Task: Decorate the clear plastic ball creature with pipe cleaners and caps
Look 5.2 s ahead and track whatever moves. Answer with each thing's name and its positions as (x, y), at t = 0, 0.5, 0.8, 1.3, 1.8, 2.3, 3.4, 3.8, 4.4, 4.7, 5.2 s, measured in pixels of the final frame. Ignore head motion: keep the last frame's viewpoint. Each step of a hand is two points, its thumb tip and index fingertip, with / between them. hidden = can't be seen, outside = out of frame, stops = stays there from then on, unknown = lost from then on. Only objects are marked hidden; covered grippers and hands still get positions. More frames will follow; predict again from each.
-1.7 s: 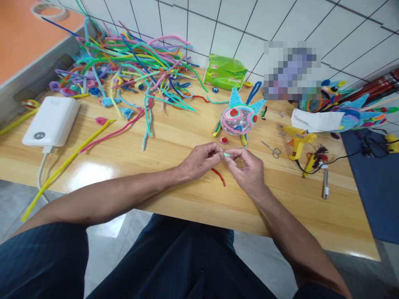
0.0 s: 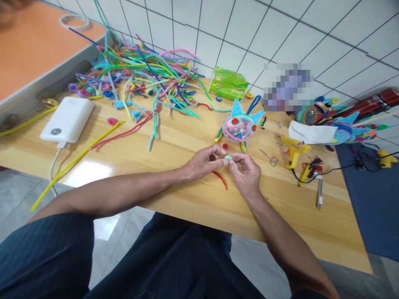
left hand: (229, 160)/(224, 157) (228, 156)/(222, 162) (229, 157)/(220, 164) (233, 158)/(221, 165) (231, 159)/(222, 164) (231, 160)/(224, 164) (221, 137)/(217, 134) (240, 152)/(232, 156) (232, 154)/(227, 159) (230, 156)/(225, 159) (228, 159)/(223, 163)

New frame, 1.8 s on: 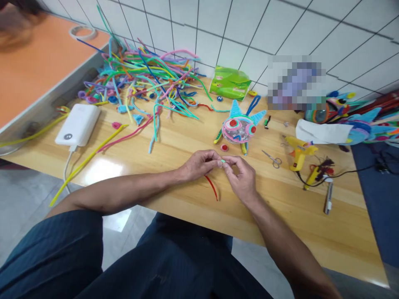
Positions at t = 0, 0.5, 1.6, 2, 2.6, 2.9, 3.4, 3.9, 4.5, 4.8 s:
small light green pipe cleaner coil: (223, 162) (225, 159) (229, 159) (233, 156) (229, 157) (228, 159) (226, 160) (228, 157) (229, 158) (228, 163)
left hand: (228, 162)/(220, 166) (227, 163)/(222, 166) (218, 139)/(215, 136) (237, 155)/(229, 158) (229, 156)/(225, 161) (228, 158)/(223, 161) (225, 161)/(221, 165) (230, 162)/(224, 164) (230, 158)/(226, 162) (229, 160)/(224, 165)
right hand: (225, 163)/(221, 160) (226, 162)/(222, 159) (230, 159)/(228, 158) (233, 158)/(232, 155) (231, 159)/(229, 156) (229, 159)/(228, 162) (229, 161)/(227, 165) (230, 159)/(230, 164) stops

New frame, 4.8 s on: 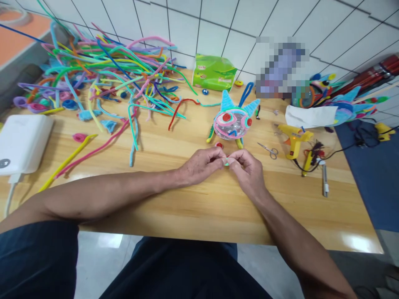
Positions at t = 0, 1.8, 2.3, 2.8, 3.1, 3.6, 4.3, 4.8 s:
small light green pipe cleaner coil: (226, 164) (225, 152) (225, 152) (227, 152) (227, 156) stops
yellow hot glue gun: (295, 137) (295, 137) (296, 136) (302, 143) (277, 152) (266, 153) stops
left hand: (227, 161)/(222, 167) (231, 154)/(221, 154) (230, 153)/(220, 155) (229, 152)/(220, 155) (228, 155)/(221, 158) stops
right hand: (229, 160)/(229, 163) (317, 136)/(315, 143) (286, 143)/(293, 144) (277, 147)/(284, 149) (259, 155)/(263, 158) (253, 159)/(256, 161) (255, 160)/(259, 163) (256, 161)/(259, 163)

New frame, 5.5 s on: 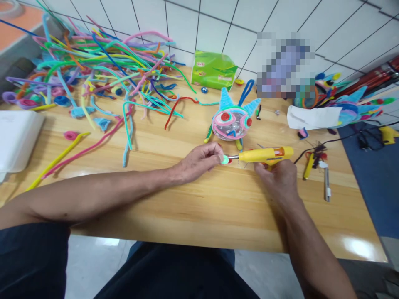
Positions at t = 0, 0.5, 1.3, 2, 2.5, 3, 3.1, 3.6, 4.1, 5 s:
small light green pipe cleaner coil: (225, 159) (225, 160) (225, 157) (224, 158) (226, 158) (226, 152) (226, 153) (229, 156) (219, 168) (206, 149)
yellow hot glue gun: (266, 155) (266, 156) (267, 156) (314, 135) (297, 139) stops
left hand: (226, 159)/(220, 161) (227, 159)/(219, 162) (226, 157)/(219, 159) (226, 157)/(218, 159) (229, 157)/(219, 159) (228, 152)/(221, 155) (227, 152)/(222, 155) (230, 158)/(225, 156) (215, 143)/(211, 146) (218, 158)/(203, 154)
right hand: (256, 163)/(260, 165) (255, 162)/(259, 166) (256, 162)/(259, 167) (300, 141)/(300, 145) unknown

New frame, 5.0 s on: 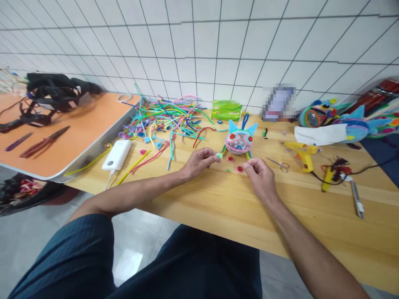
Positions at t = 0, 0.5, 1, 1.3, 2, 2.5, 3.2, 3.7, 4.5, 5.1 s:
small light green pipe cleaner coil: (219, 155) (220, 167) (221, 168) (221, 169) (221, 168) (222, 170) (224, 173) (224, 175) (216, 159) (220, 165)
left hand: (226, 158)/(218, 161) (222, 168)/(221, 173) (221, 169)/(219, 173) (222, 169)/(218, 173) (224, 169)/(217, 172) (224, 171)/(221, 172) (224, 177)/(223, 177) (224, 178)/(223, 178) (216, 154)/(216, 164) (219, 163)/(218, 170)
right hand: (243, 164)/(246, 169) (249, 159)/(249, 168) (247, 161)/(251, 166) (251, 156)/(251, 164) (252, 159)/(245, 163) (259, 154)/(257, 159) (254, 159)/(255, 164) (251, 159)/(252, 165) (249, 160)/(248, 166) (231, 171)/(231, 173)

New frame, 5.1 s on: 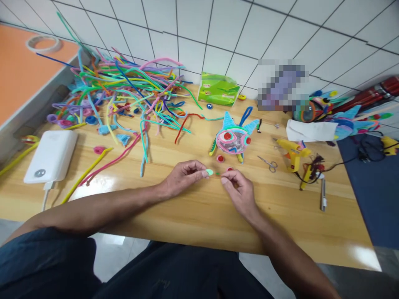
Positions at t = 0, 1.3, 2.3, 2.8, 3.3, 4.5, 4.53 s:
small light green pipe cleaner coil: (209, 172) (217, 185) (215, 188) (216, 191) (218, 184) stops
left hand: (209, 173)/(206, 176) (208, 181)/(207, 183) (211, 189)/(212, 190) (209, 190)/(213, 186) (206, 182)/(209, 183) (210, 194)/(213, 193) (209, 194)/(213, 193)
right hand: (222, 178)/(222, 179) (223, 186)/(222, 189) (220, 187)/(218, 192) (222, 191)/(217, 197) (221, 184)/(222, 189) stops

